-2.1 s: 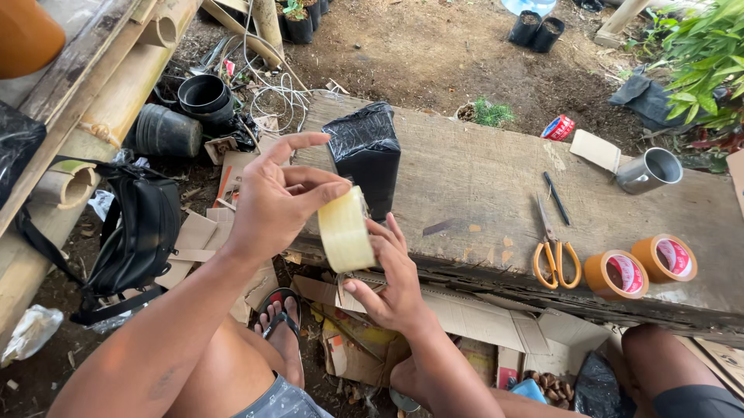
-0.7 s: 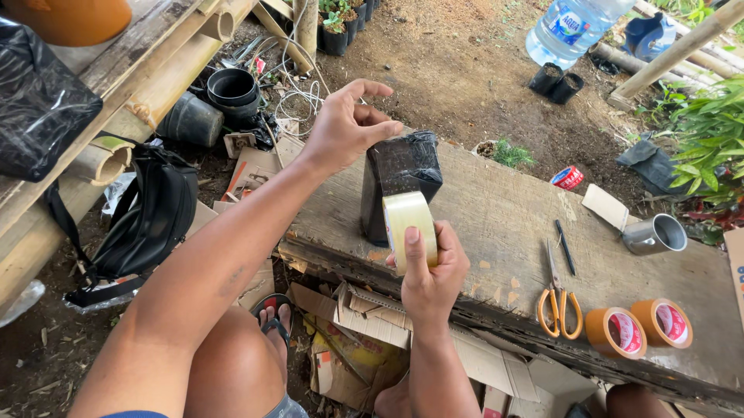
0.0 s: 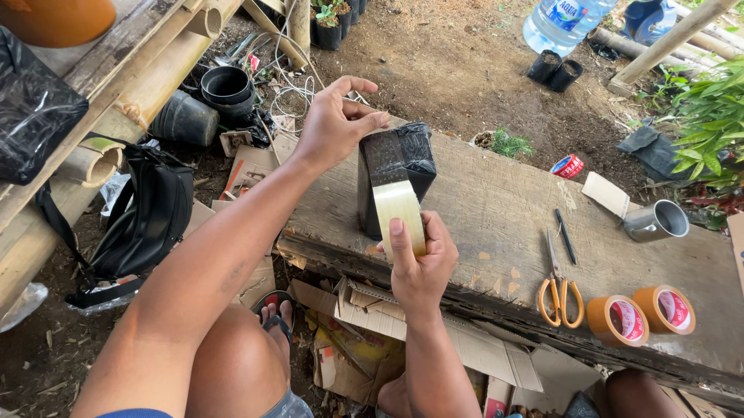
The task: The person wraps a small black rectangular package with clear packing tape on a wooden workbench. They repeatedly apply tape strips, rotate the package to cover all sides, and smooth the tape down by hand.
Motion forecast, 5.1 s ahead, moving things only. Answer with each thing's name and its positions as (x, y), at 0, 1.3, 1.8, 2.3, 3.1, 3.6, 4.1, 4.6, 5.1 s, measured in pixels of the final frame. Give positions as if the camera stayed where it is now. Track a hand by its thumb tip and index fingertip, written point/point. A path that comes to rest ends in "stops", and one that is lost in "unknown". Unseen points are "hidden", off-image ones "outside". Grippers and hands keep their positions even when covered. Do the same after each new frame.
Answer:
black wrapped rectangular package: (393, 172) (377, 159) (376, 184) (382, 202) stops
clear packing tape roll: (399, 221) (369, 205) (340, 172) (324, 208) (374, 219) (402, 222) (469, 230) (470, 219) (466, 219)
left hand: (385, 117)/(374, 89) (341, 184)/(385, 161) (324, 197)/(324, 140) (317, 211)/(330, 161) (331, 184)/(328, 188) (330, 184)/(328, 187) (330, 182)/(329, 185) (331, 183)/(327, 185) (333, 185)/(334, 174)
right hand: (397, 219)/(397, 222) (447, 211)/(430, 203) (440, 192)/(441, 197) (319, 237)/(335, 191) (370, 211)/(391, 223) (395, 220)/(419, 231) (463, 231)/(481, 235) (461, 221)/(474, 222) (454, 218)/(468, 223)

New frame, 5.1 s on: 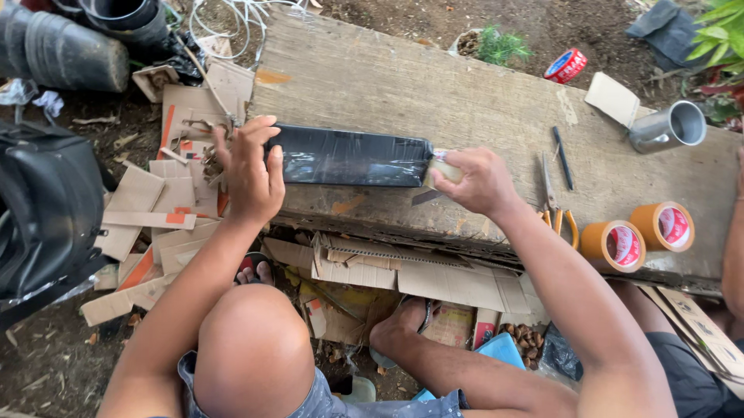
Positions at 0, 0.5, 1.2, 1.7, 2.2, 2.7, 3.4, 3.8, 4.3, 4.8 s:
black wrapped rectangular package: (346, 158) (340, 153) (342, 161) (367, 157) (428, 212) (390, 244) (381, 188) (383, 193) (321, 174) (325, 152)
clear packing tape roll: (448, 171) (440, 166) (441, 169) (479, 161) (492, 166) (413, 207) (455, 231) (436, 222) (374, 213) (302, 189)
left hand: (278, 148)/(278, 133) (407, 229)/(413, 164) (395, 222)/(410, 140) (442, 199)/(484, 80) (445, 208)/(429, 67) (415, 246)/(375, 81) (388, 230)/(360, 109) (389, 239)/(379, 122) (316, 217)/(340, 154) (271, 202)/(261, 143)
right hand: (434, 172)/(450, 174) (426, 169)/(444, 170) (428, 175)/(443, 174) (467, 163)/(481, 171) (492, 133)/(453, 142) (415, 184)/(406, 202) (474, 213)/(460, 230) (460, 209)/(461, 226) (422, 131)/(389, 148) (400, 148)/(396, 143)

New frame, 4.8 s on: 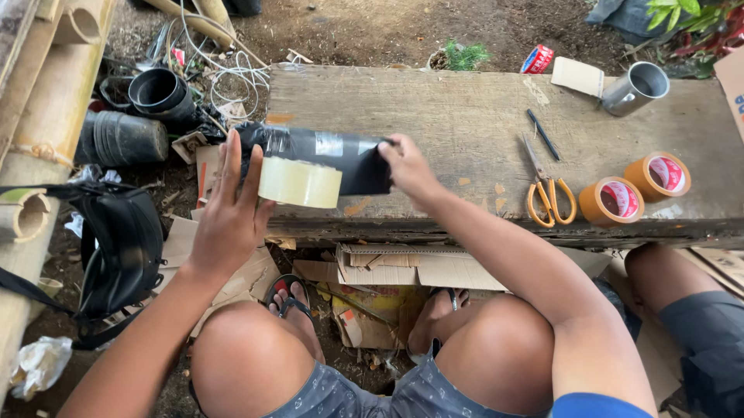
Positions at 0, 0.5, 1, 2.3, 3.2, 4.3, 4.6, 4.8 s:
black wrapped rectangular package: (316, 158) (339, 151) (336, 165) (341, 154) (336, 152) (338, 147) stops
clear packing tape roll: (299, 183) (307, 184) (305, 201) (332, 184) (413, 160) (435, 124) (429, 123) (429, 124)
left hand: (276, 198)/(260, 150) (294, 190)/(278, 155) (293, 205)/(282, 161) (280, 194)/(280, 183) (285, 168)/(286, 175) (286, 163)/(281, 167) (292, 163)/(284, 167) (289, 159)/(277, 149)
right hand: (381, 147)/(380, 146) (391, 126)/(402, 118) (313, 227)/(319, 201) (330, 184)/(355, 182) (406, 159)/(426, 158) (425, 133)/(435, 126) (419, 136)/(436, 132) (416, 139)/(426, 132)

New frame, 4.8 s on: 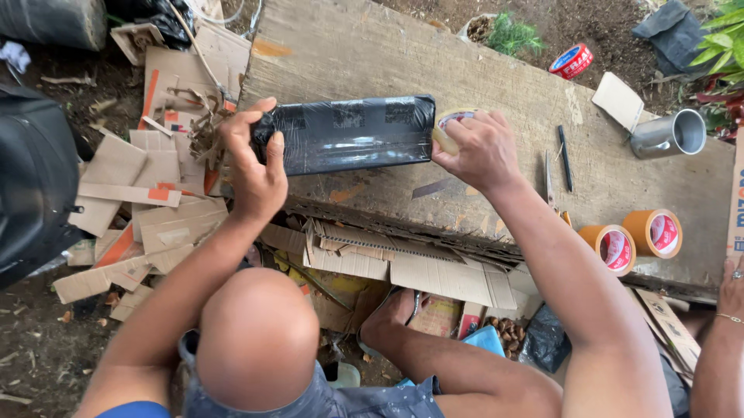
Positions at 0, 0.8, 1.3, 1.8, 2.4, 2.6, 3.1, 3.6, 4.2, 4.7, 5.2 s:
black wrapped rectangular package: (344, 135) (344, 134) (455, 193) (415, 266) (410, 243) (415, 242) (413, 254) (402, 248) (329, 174) (300, 248) (300, 248)
clear packing tape roll: (456, 132) (437, 152) (503, 136) (455, 199) (466, 214) (458, 221) (481, 229) (442, 203) (371, 185) (346, 225) (367, 252)
left hand: (277, 135)/(264, 117) (404, 200)/(428, 133) (461, 193)/(474, 34) (410, 235)/(400, 94) (408, 227)/(392, 100) (406, 232)/(398, 116) (402, 234)/(406, 123) (398, 213)/(427, 122) (306, 176)/(349, 88) (337, 242)/(322, 178) (391, 283)/(356, 209)
right hand: (436, 145)/(449, 140) (421, 166)/(436, 158) (500, 152)/(525, 153) (423, 196)/(417, 178) (476, 186)/(467, 207) (472, 189)/(462, 208) (480, 192)/(474, 215) (471, 180)/(455, 180) (386, 137)/(370, 148) (381, 168)/(350, 175) (418, 171)/(400, 176)

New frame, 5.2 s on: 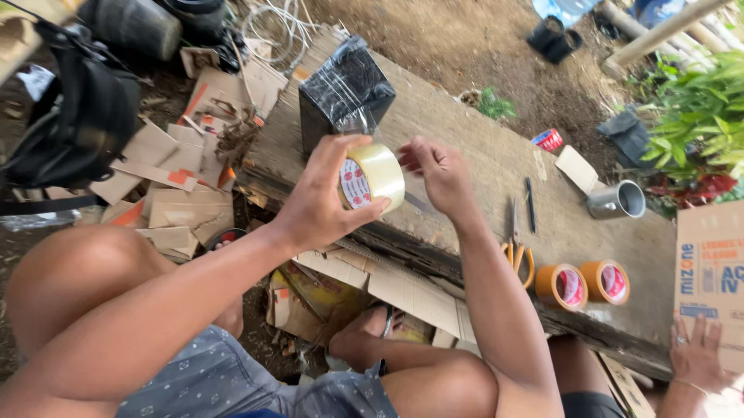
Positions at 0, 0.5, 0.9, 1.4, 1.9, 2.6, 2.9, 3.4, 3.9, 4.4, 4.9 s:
black wrapped rectangular package: (343, 102) (343, 102) (343, 102) (343, 102) (329, 106) (350, 93) (350, 93) (350, 93) (350, 93) (350, 93) (374, 110)
clear packing tape roll: (372, 179) (374, 187) (376, 188) (360, 188) (347, 200) (335, 193) (360, 184) (396, 160) (396, 132) (396, 134) (403, 130)
small dark cutter blade: (416, 203) (429, 171) (390, 139) (416, 209) stops
left hand: (387, 207)/(369, 143) (393, 217)/(376, 155) (393, 221)/(376, 157) (375, 226)/(373, 157) (354, 236)/(356, 176) (341, 231)/(365, 137) (352, 131)/(342, 90) (356, 3)/outside (353, 9)/outside (355, 22)/outside (352, 107)/(407, 37)
right hand: (418, 154)/(403, 163) (436, 172)/(429, 168) (407, 143)/(397, 135) (416, 139)/(424, 95) (350, 142)/(340, 89) (444, 113)/(431, 63) (354, 242)/(355, 194) (414, 142)/(397, 157) (406, 116)/(395, 129) (408, 125)/(398, 139) (419, 118)/(406, 135)

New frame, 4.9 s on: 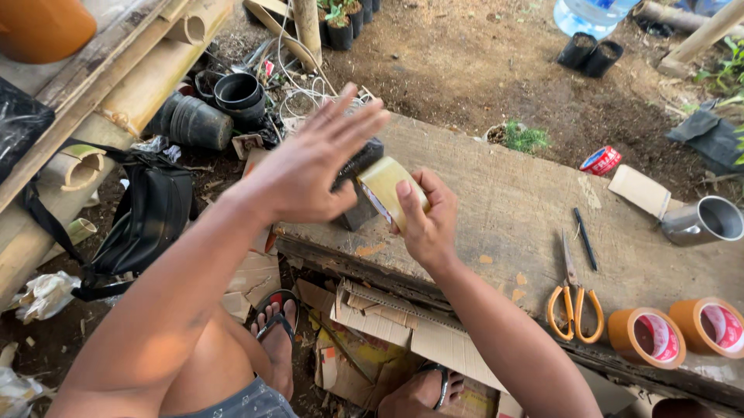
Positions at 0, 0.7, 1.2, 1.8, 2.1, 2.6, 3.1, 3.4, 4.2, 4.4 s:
black wrapped rectangular package: (358, 180) (353, 161) (336, 179) (361, 225) (361, 228) (361, 222) (366, 223) (360, 223) (370, 221) (374, 220)
clear packing tape roll: (392, 193) (390, 181) (327, 138) (321, 205) (331, 209) (386, 210) (460, 241) (453, 228) (472, 240) (473, 242)
left hand: (342, 178)/(376, 110) (342, 173)/(391, 143) (306, 188)/(295, 102) (332, 242)/(296, 171) (308, 205)/(312, 189) (306, 181)/(305, 188) (310, 181)/(305, 186) (301, 178)/(303, 182) (303, 212)/(306, 207) (307, 212)/(313, 205)
right hand: (404, 181)/(398, 196) (427, 156)/(405, 173) (389, 187)/(402, 178) (324, 229)/(336, 200) (344, 235)/(350, 200) (375, 218)/(395, 215) (465, 231)/(473, 243) (463, 206)/(464, 227) (471, 228)/(484, 244) (477, 234)/(487, 245)

